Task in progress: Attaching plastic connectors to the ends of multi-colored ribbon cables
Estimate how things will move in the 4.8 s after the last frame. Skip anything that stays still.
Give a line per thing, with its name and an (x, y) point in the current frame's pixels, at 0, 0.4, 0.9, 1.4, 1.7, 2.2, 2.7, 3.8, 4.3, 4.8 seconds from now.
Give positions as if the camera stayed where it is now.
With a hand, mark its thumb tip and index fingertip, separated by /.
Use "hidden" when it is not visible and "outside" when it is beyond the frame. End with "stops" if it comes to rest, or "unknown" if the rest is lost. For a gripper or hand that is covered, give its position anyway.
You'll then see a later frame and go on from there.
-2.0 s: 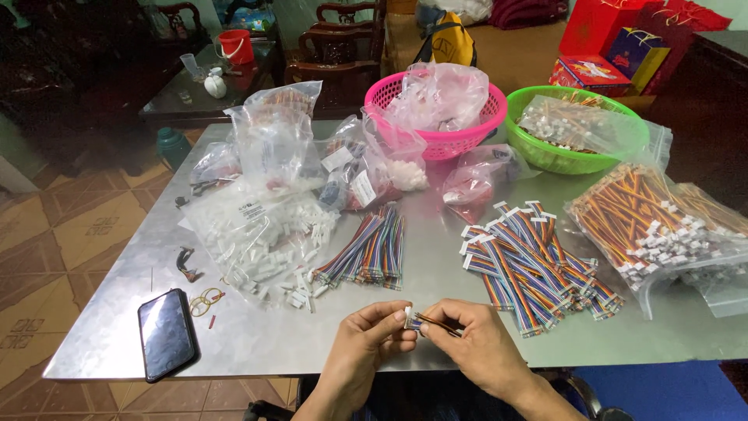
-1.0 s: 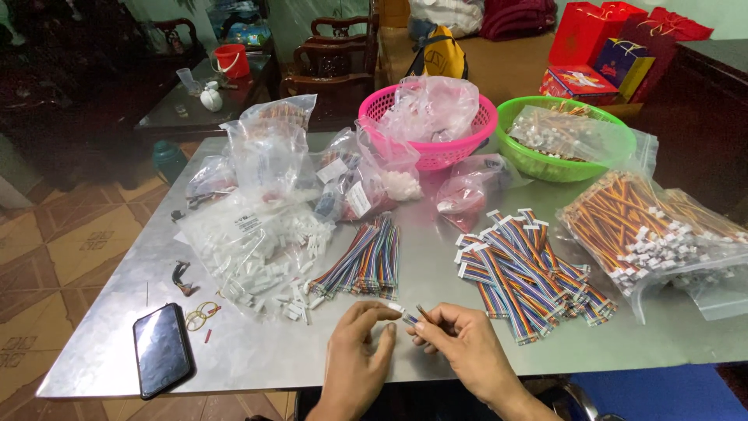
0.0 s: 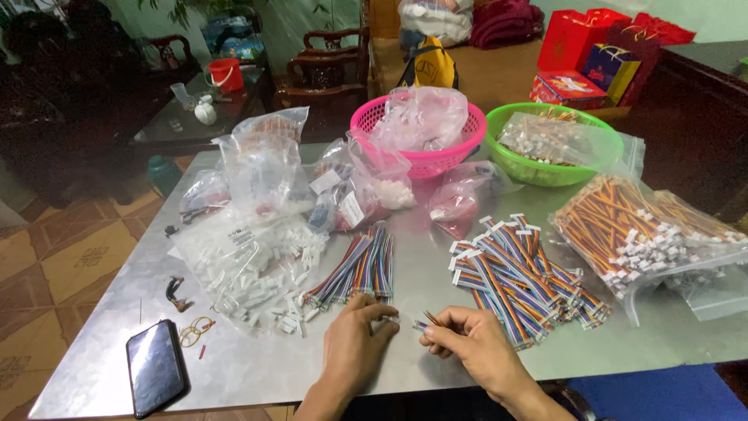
multi-colored ribbon cable: (430, 326) (423, 325) (422, 330) (423, 332) (424, 332) (430, 333) (427, 332) (421, 337) (418, 343) (418, 344)
white plastic connector: (392, 318) (394, 320) (397, 323) (401, 325) (401, 325) (406, 324) (408, 329) stops
left hand: (398, 326)/(398, 317) (385, 318)/(389, 319) (394, 320)/(398, 313) (397, 321)/(401, 315) (397, 321)/(401, 314) (403, 331)/(406, 314) (403, 335)/(407, 321) (404, 326)/(409, 337) (409, 330)/(405, 349) (407, 330)/(405, 350)
right hand: (425, 330)/(425, 339) (416, 329)/(415, 338) (412, 335)/(410, 342) (414, 336)/(412, 344) (412, 335)/(416, 347) (418, 334)/(423, 348) (415, 333)/(419, 347) (410, 338)/(409, 353) (413, 348)/(417, 357) (409, 347)/(411, 357)

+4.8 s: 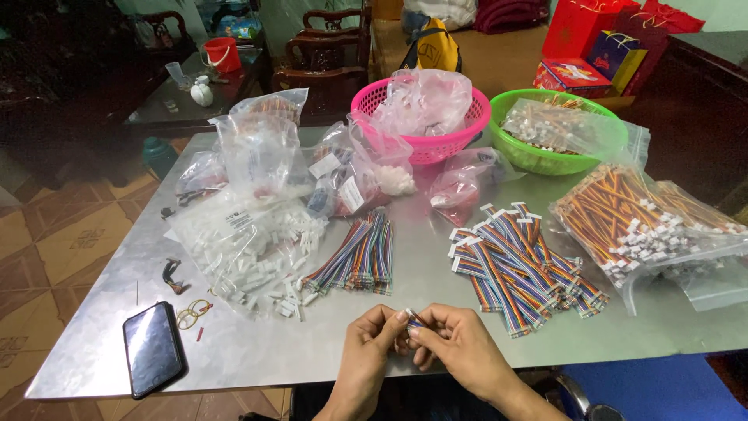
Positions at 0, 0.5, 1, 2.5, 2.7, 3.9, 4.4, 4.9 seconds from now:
multi-colored ribbon cable: (417, 327) (416, 328) (415, 328) (441, 342) (421, 374) (436, 369) (440, 365) (421, 332)
white plastic connector: (410, 315) (408, 313) (409, 308) (425, 281) (405, 326) (399, 320) stops
left hand: (407, 314)/(404, 333) (404, 311)/(400, 332) (399, 313)/(405, 321) (435, 353)/(406, 320) (406, 327)/(404, 320) (395, 323)/(398, 312) (403, 325)/(403, 316) (402, 323)/(402, 315)
right hand: (409, 330)/(410, 340) (410, 328)/(415, 344) (412, 317)/(410, 330) (432, 308)/(438, 317) (402, 340)/(413, 351) (414, 331)/(422, 344) (418, 327)/(425, 341) (416, 325)/(416, 338)

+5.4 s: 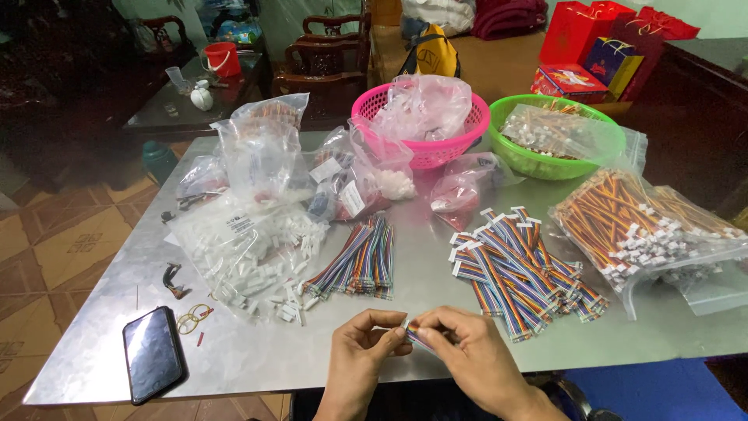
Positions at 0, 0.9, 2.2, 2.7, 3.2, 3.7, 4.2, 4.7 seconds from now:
multi-colored ribbon cable: (425, 339) (504, 269) hidden hidden hidden hidden hidden hidden
white plastic connector: (406, 325) (459, 265) hidden hidden hidden hidden hidden hidden
multi-colored ribbon cable: hidden hidden (398, 265) (412, 304) (424, 323) (432, 325) (452, 343) (469, 353)
left hand: (405, 330)/(404, 322) (368, 313)/(372, 293) (392, 310)/(399, 291) (410, 350)/(404, 333) (419, 354)/(400, 316) (426, 364)/(407, 313) (447, 385)/(429, 327) (442, 382)/(435, 347)
right hand: (419, 333)/(413, 341) (456, 269)/(460, 257) (421, 289)/(423, 291) (417, 347)/(412, 347) (427, 346)/(423, 346) (418, 352)/(413, 349) (442, 321)/(440, 320) (453, 317)/(458, 324)

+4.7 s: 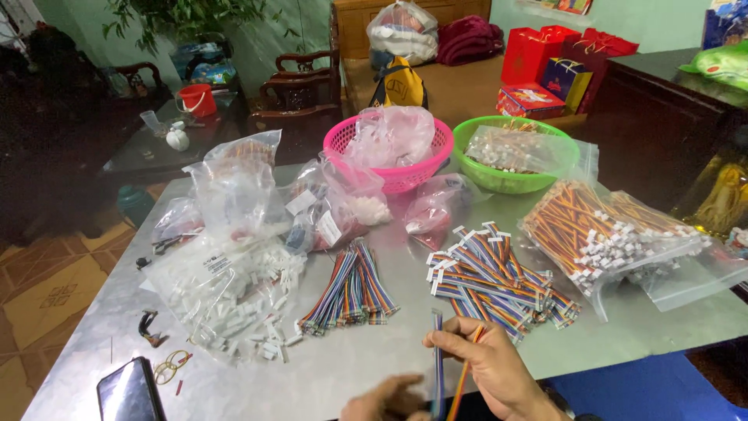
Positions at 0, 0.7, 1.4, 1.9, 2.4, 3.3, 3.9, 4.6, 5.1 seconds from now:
multi-colored ribbon cable: (446, 372) outside (436, 370) (411, 352) (405, 352) (405, 360) stops
left hand: (423, 405)/(416, 369) (402, 374)/(397, 382) (329, 349)/(319, 335) (335, 350)/(337, 342) (378, 356)/(375, 348) (374, 349)/(384, 339) (379, 354)/(387, 344) (383, 366)/(388, 344) (381, 363)/(386, 346)
right hand: (428, 337)/(434, 344) (399, 388)/(413, 400) (404, 346)/(406, 359) (395, 353)/(406, 365) (392, 356)/(395, 369) (393, 361)/(399, 374) (397, 363)/(421, 376) (406, 360)/(421, 373) (396, 361)/(409, 375)

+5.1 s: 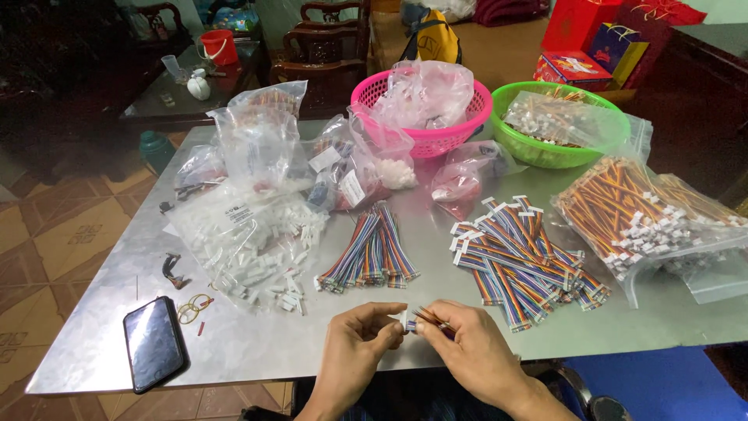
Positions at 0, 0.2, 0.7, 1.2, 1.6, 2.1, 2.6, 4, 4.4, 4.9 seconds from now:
multi-colored ribbon cable: (431, 324) (433, 325) (425, 325) (426, 325) (417, 328) (413, 329) (444, 348) (439, 369) (443, 375) (449, 370)
white plastic connector: (404, 319) (405, 318) (405, 319) (402, 316) (408, 316) (407, 316) (421, 298) (419, 318) (412, 334) (411, 324)
left hand: (401, 325)/(407, 309) (403, 323)/(410, 308) (405, 325)/(409, 309) (399, 320)/(406, 307) (402, 317)/(404, 335) (400, 314)/(396, 334) (412, 317)/(414, 313) (432, 339)/(417, 296) (417, 325)/(412, 334) (407, 325)/(413, 320)
right hand: (417, 324)/(429, 339) (416, 325)/(417, 339) (414, 328)/(413, 340) (412, 326)/(419, 341) (409, 329)/(413, 341) (408, 326)/(410, 335) (420, 309)/(418, 313) (425, 334)/(438, 343) (417, 337)/(419, 345) (429, 325)/(432, 337)

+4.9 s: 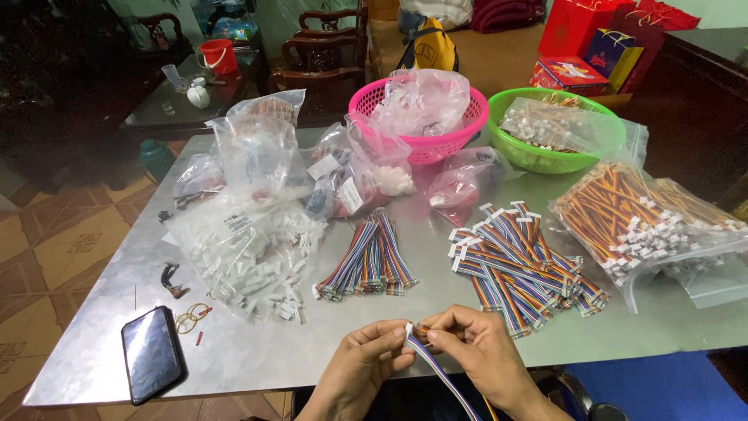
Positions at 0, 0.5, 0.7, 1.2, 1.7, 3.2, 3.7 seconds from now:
multi-colored ribbon cable: (448, 378) (444, 378) (445, 378) (444, 370) (430, 347) (428, 342) (429, 341)

